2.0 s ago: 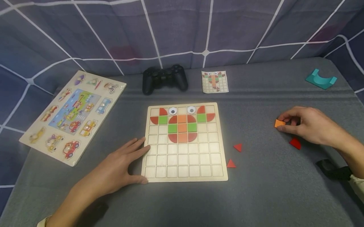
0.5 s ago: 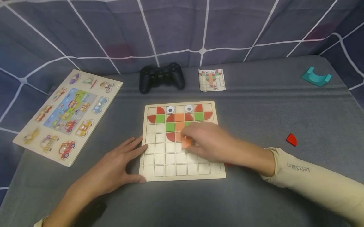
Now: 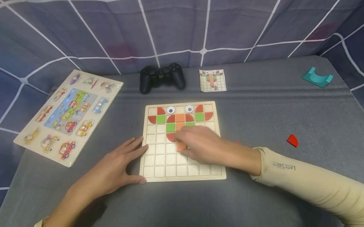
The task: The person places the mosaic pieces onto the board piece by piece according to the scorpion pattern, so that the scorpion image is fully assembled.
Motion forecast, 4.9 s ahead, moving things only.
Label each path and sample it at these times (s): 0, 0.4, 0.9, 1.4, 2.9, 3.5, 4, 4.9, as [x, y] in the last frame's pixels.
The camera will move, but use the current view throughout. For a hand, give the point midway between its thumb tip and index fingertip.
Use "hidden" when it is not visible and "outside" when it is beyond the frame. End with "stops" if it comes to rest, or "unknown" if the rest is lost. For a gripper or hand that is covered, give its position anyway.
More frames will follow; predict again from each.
red quarter-circle tile: [293, 141] [293, 141] [293, 141] [293, 141] [296, 141] [279, 138] [253, 140] [209, 145]
right hand: [179, 149] [179, 149] [183, 149] [218, 148] [293, 145] [275, 140] [248, 143] [204, 148]

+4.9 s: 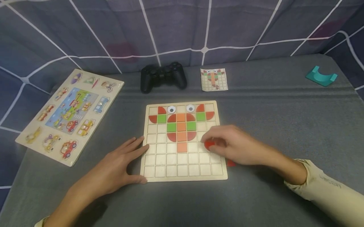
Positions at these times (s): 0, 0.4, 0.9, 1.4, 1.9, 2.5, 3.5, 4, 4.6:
red quarter-circle tile: [210, 145] [184, 154] [182, 156] stops
right hand: [205, 148] [181, 158] [179, 160] [179, 162] [178, 162] [201, 151] [237, 153] stops

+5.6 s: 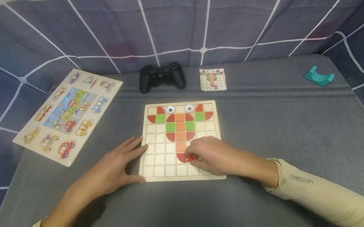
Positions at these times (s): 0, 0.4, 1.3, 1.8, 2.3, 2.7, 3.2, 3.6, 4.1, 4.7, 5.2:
red triangle tile: hidden hidden hidden hidden hidden [230, 162] [231, 163] [230, 161] [213, 164] [193, 169] [193, 169]
right hand: [190, 163] [189, 165] [190, 166] [190, 163] [216, 160] [229, 166] [233, 168] [231, 167] [214, 169] [195, 171] [193, 172]

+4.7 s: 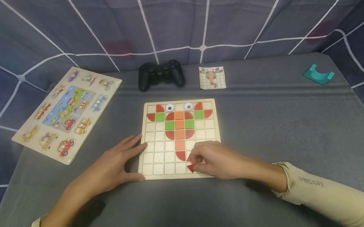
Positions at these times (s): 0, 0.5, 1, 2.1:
right hand: [195, 169] [192, 170] [189, 171] [187, 171]

